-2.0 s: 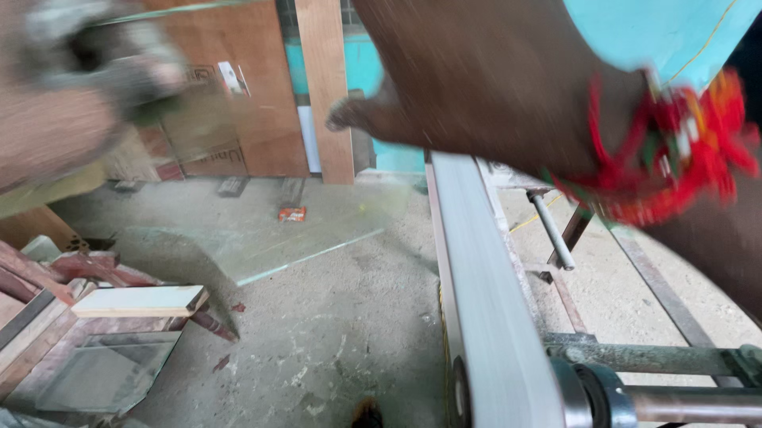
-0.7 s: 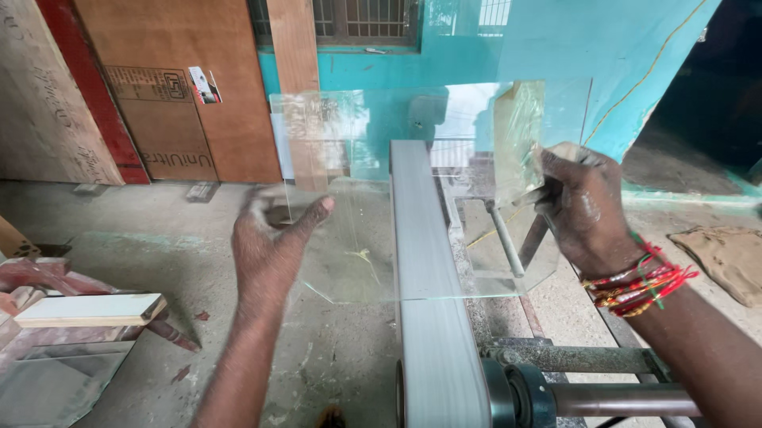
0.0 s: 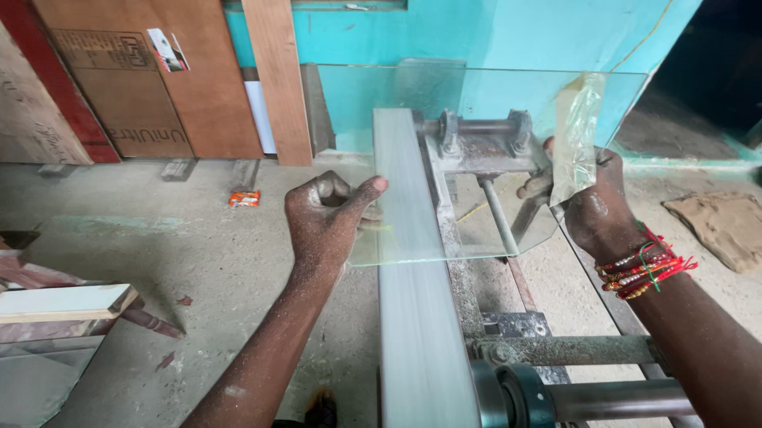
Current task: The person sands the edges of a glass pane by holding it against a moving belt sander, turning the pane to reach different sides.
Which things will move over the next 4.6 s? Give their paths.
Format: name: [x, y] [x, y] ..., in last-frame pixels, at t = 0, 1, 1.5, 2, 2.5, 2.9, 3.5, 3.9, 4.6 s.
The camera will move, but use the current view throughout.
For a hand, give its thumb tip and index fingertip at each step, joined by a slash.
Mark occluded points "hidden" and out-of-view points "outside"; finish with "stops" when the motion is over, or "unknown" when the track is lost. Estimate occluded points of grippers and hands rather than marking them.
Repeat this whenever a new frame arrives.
clear glass pane: [467, 166] [487, 183] [483, 167] [475, 168] [460, 168] [413, 185] [479, 148] [447, 175] [470, 179]
strip of yellowish translucent tape: [576, 137] [577, 159] [580, 131] [566, 122] [543, 121] [459, 153] [336, 200] [286, 308] [286, 308]
left hand: [379, 182]/[357, 207] [415, 188]/[383, 223] [409, 170]/[353, 150] [400, 237]/[390, 217] [387, 211]/[305, 139] [466, 162]/[511, 105] [355, 213]/[355, 217] [272, 212]/[245, 184] [392, 187]/[375, 212]
right hand: [554, 149]/[546, 149] [572, 172]/[561, 177] [585, 146]/[569, 153] [578, 129]/[557, 149] [556, 130]/[540, 152] [537, 126]/[524, 169] [603, 112]/[564, 146] [572, 128]/[544, 166] [596, 142]/[562, 173]

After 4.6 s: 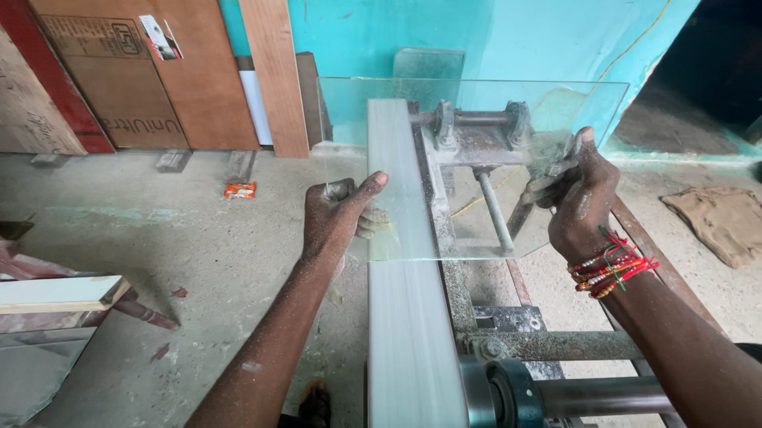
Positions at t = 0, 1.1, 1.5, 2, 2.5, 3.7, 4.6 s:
left hand: [382, 180]/[364, 206] [400, 183]/[373, 217] [398, 182]/[372, 214] [399, 181]/[372, 216] [401, 181]/[375, 214] [400, 178]/[371, 212] [396, 177]/[372, 207]

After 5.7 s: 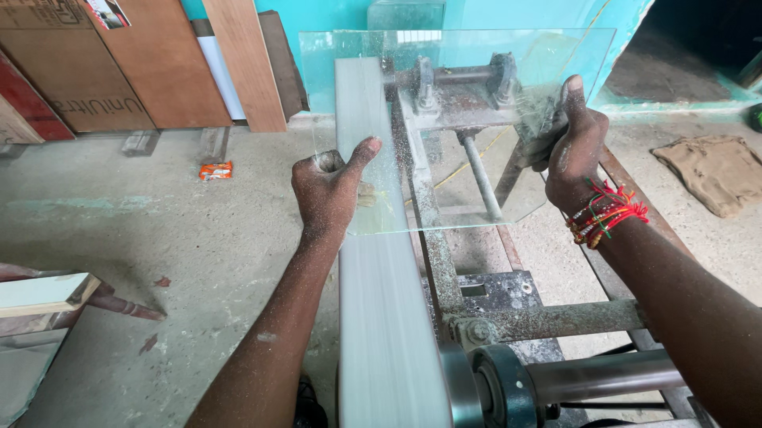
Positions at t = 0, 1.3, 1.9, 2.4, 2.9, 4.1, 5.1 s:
right hand: [582, 80]/[541, 126] [576, 73]/[543, 121] [575, 69]/[548, 120] [575, 71]/[550, 119] [587, 68]/[566, 106] [589, 74]/[566, 110] [579, 70]/[552, 116]

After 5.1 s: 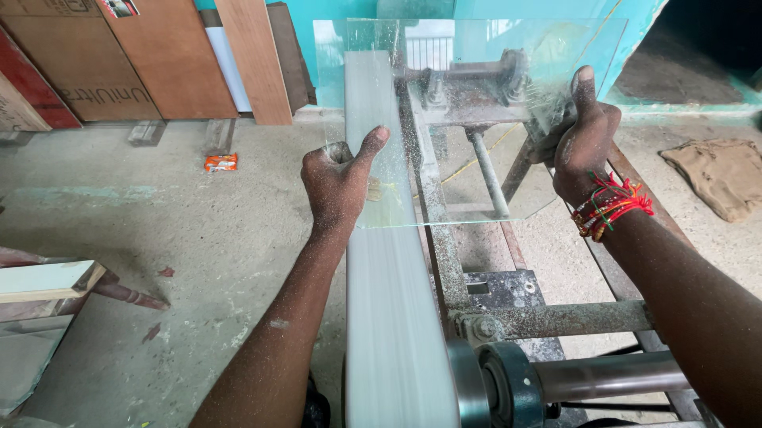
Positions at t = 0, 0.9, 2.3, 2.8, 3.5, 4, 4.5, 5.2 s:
right hand: [591, 68]/[562, 114] [589, 69]/[575, 107] [600, 84]/[588, 101] [607, 83]/[590, 99] [610, 80]/[590, 104] [609, 83]/[590, 108] [613, 79]/[594, 101] [612, 82]/[595, 103]

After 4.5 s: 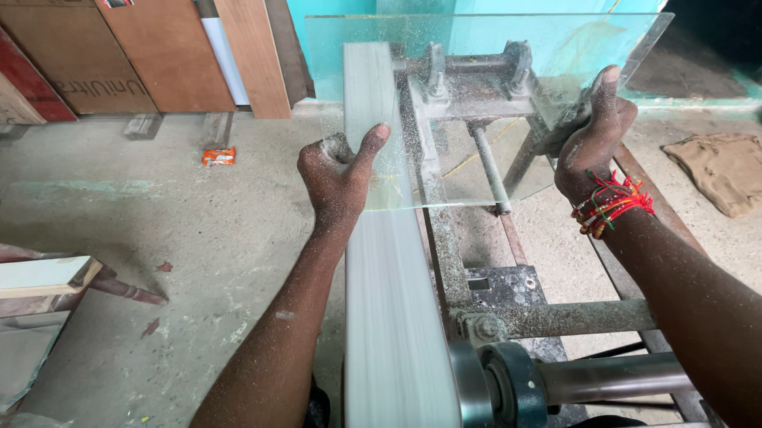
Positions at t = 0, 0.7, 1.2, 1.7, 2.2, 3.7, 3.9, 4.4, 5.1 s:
clear glass pane: [474, 113] [474, 110] [470, 110] [466, 108] [465, 111] [454, 110] [442, 107] [407, 112] [388, 112]
left hand: [384, 131]/[363, 164] [381, 129]/[362, 160] [381, 126]/[360, 160] [381, 121]/[366, 150] [382, 120]/[359, 161] [367, 122]/[339, 164] [358, 125]/[335, 165] [330, 128]/[307, 173] [307, 126]/[287, 164]
right hand: [621, 72]/[600, 95] [619, 75]/[600, 97] [611, 71]/[593, 98] [599, 65]/[587, 96] [594, 70]/[583, 97] [589, 71]/[555, 120] [579, 73]/[546, 121] [504, 99]/[519, 106] [462, 126]/[489, 144]

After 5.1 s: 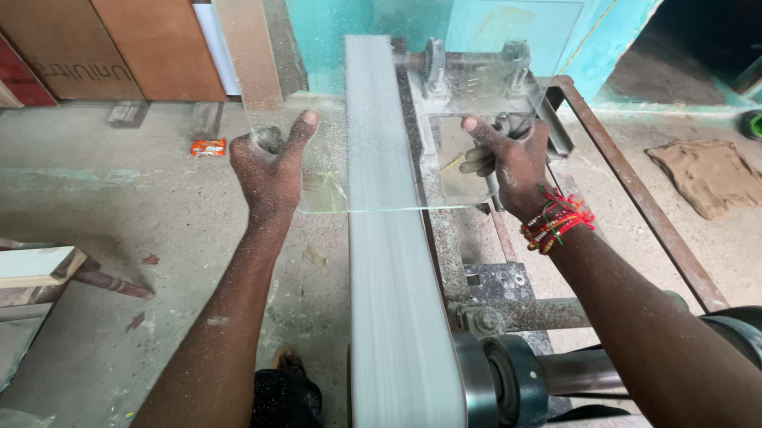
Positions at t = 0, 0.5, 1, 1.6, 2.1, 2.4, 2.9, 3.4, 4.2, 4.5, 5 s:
clear glass pane: [395, 105] [395, 106] [386, 104] [370, 103] [368, 105] [380, 111] [386, 111] [383, 111] [368, 114] [385, 108] [392, 100]
left hand: [312, 117]/[290, 155] [311, 115]/[284, 159] [303, 115]/[282, 148] [288, 121]/[272, 127] [285, 120]/[256, 127] [297, 123]/[272, 135] [303, 126]/[271, 135] [298, 130]/[278, 143] [285, 125]/[267, 132] [300, 116]/[280, 148] [311, 110]/[292, 142]
right hand: [469, 122]/[496, 141] [469, 124]/[481, 138] [462, 124]/[470, 140] [450, 121]/[468, 142] [451, 122]/[466, 140] [463, 125]/[487, 128] [465, 130]/[478, 142] [462, 129]/[480, 149] [447, 117]/[459, 132] [459, 114]/[470, 135] [469, 111]/[482, 132]

